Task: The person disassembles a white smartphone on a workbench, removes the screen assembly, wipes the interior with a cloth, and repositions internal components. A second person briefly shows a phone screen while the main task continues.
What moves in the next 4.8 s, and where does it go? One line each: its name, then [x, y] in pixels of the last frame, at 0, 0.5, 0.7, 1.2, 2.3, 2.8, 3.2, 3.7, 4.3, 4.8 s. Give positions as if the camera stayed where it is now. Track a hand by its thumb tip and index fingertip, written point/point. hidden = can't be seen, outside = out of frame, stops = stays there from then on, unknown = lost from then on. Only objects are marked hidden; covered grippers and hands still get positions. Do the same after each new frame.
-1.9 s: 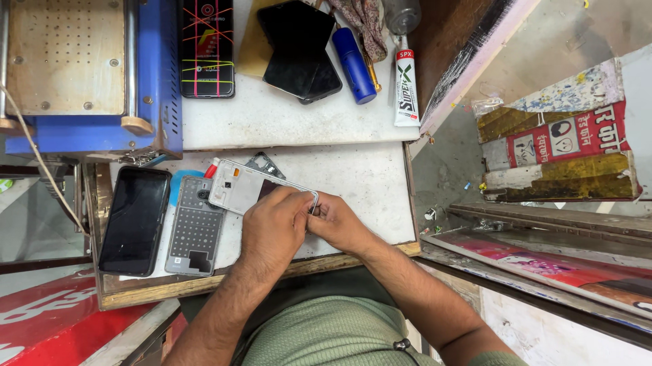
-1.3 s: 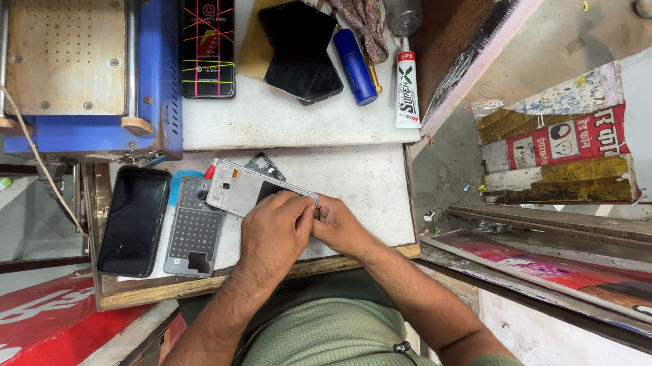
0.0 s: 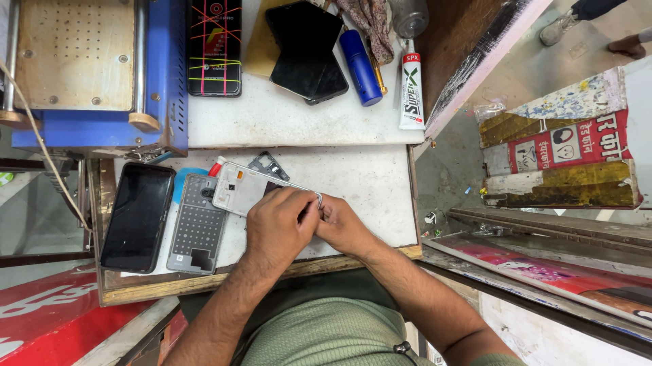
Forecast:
white smartphone frame: [267, 193] [267, 193] [267, 193] [269, 192] [270, 191] [266, 192] [252, 184] [267, 184] stops
left hand: [313, 203]/[309, 197] [311, 201]/[307, 196] [305, 197]/[303, 195] [293, 191]/[291, 188] [286, 216]/[276, 210] [285, 212]/[273, 207] [271, 208]/[259, 201] [289, 218]/[275, 211] [292, 223]/[277, 214] [287, 221]/[286, 220]
right hand: [306, 217]/[296, 208] [306, 219]/[298, 211] [306, 219]/[297, 210] [306, 219]/[298, 210] [321, 212]/[307, 207] [311, 210]/[321, 211] [309, 206]/[306, 198] [308, 213]/[305, 218] [315, 195]/[300, 193] [321, 192]/[316, 175]

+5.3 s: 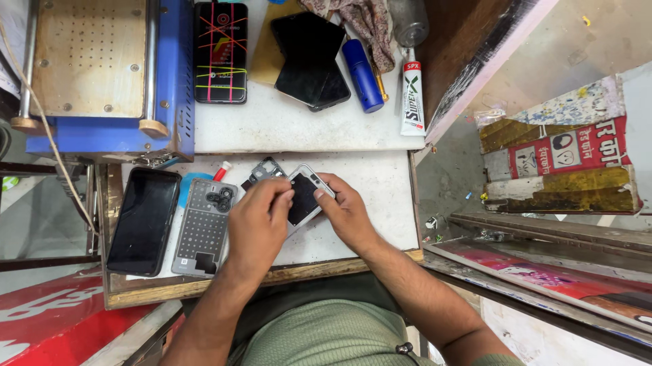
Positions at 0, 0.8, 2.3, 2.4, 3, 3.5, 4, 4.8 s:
white smartphone frame: [285, 208] [284, 206] [283, 204] [283, 205] [281, 203] [280, 199] [274, 181] [261, 200]
left hand: [287, 190]/[284, 182] [294, 176]/[292, 169] [294, 175]/[292, 168] [297, 178]/[295, 170] [292, 169]/[290, 163] [225, 199]/[223, 186] [254, 226]/[249, 219] [273, 214]/[269, 208]
right hand: [318, 193]/[308, 179] [314, 195]/[306, 178] [311, 195]/[303, 178] [312, 195]/[304, 178] [310, 194]/[303, 177] [322, 190]/[314, 175] [317, 187]/[309, 163] [318, 189]/[311, 184]

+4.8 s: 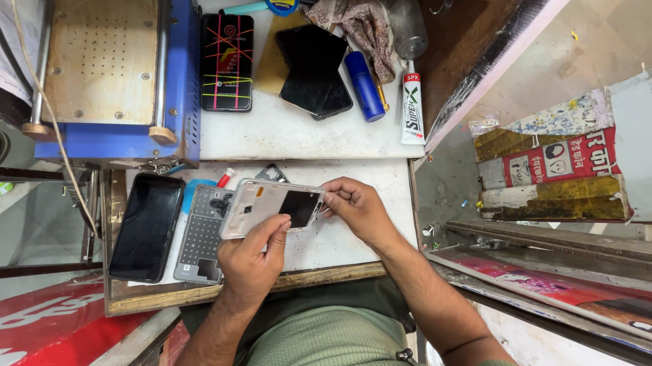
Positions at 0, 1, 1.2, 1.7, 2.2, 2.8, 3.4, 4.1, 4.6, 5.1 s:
white smartphone frame: [273, 208] [280, 216] [286, 220] [298, 220] [300, 204] [302, 207] stops
left hand: [287, 222]/[284, 216] [283, 223]/[282, 214] [292, 223]/[291, 216] [301, 224]/[301, 214] [273, 197]/[272, 193] [282, 177]/[277, 170] [288, 172]/[283, 166] [295, 174]/[291, 170] [312, 180]/[309, 179] [316, 182]/[312, 178]
right hand: [327, 197]/[320, 193] [330, 222]/[323, 202] [323, 228]/[312, 204] [319, 216]/[310, 190] [317, 203]/[310, 183] [316, 212]/[312, 180] [313, 218]/[312, 180] [315, 221]/[314, 181] stops

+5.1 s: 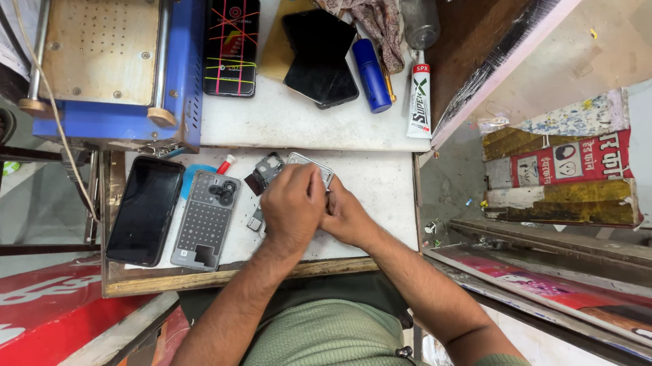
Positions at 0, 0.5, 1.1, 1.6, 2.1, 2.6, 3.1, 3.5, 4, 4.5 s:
white smartphone frame: [300, 201] [299, 202] [299, 203] [298, 203] [297, 203] [295, 208] [296, 215] [311, 213] stops
left hand: [316, 172]/[311, 167] [287, 160]/[283, 157] [317, 186]/[322, 179] [315, 181]/[323, 174] [315, 184]/[322, 177] [295, 210]/[304, 200] [273, 219]/[267, 206] [303, 224]/[291, 218] stops
right hand: [311, 214]/[315, 171] [310, 214]/[311, 175] [310, 215]/[310, 181] [315, 217]/[310, 177] [312, 216]/[311, 178] [309, 218]/[303, 182] [322, 208]/[308, 193] [344, 186]/[327, 185] [344, 187]/[329, 180] [332, 192]/[326, 177]

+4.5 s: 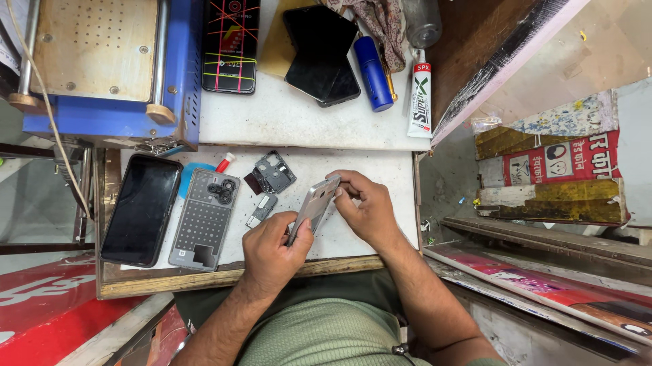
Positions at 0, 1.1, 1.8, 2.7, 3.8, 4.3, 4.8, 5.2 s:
white smartphone frame: [314, 209] [313, 207] [316, 206] [292, 211] [300, 208] [279, 199] [291, 204] [279, 192]
left hand: [308, 222]/[296, 216] [306, 220]/[295, 214] [308, 223]/[299, 216] [282, 209]/[283, 211] [295, 210]/[290, 212] [272, 198]/[272, 200] [279, 201]/[281, 202] [270, 195]/[272, 193]
right hand: [336, 191]/[330, 176] [338, 185]/[329, 173] [341, 180]/[329, 176] [337, 198]/[331, 188] [323, 196]/[316, 171] [317, 221]/[311, 191] [321, 209]/[313, 196] [320, 242]/[311, 223]

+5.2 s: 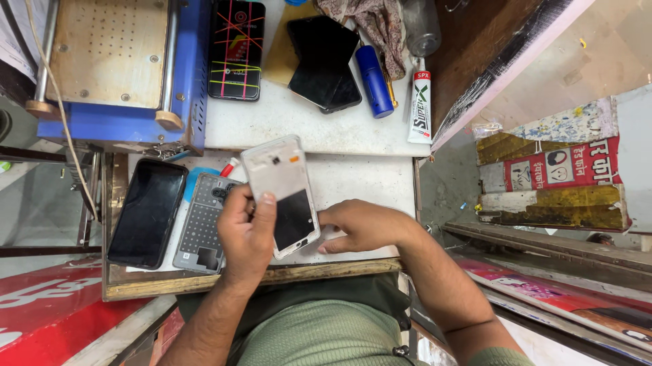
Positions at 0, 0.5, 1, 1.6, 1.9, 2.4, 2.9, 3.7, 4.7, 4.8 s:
white smartphone frame: [281, 195] [310, 194] [304, 182] [311, 167] [311, 168] [301, 181] [300, 184] [297, 185] [292, 180] [291, 184]
left hand: [273, 198]/[274, 196] [249, 185]/[254, 186] [246, 196]/[246, 186] [212, 204]/[213, 183] [186, 176]/[179, 163] [257, 155]/[252, 147] [253, 153]/[248, 146] [260, 151]/[258, 147] [320, 186]/[318, 179] [300, 178]/[298, 171]
right hand: [321, 245]/[312, 226] [327, 182]/[320, 163] [330, 185]/[327, 154] [346, 182]/[346, 131] [346, 185]/[345, 138] [323, 193]/[313, 156] [319, 197]/[307, 166] [316, 202]/[302, 169] [311, 201]/[305, 162] [312, 204]/[304, 162]

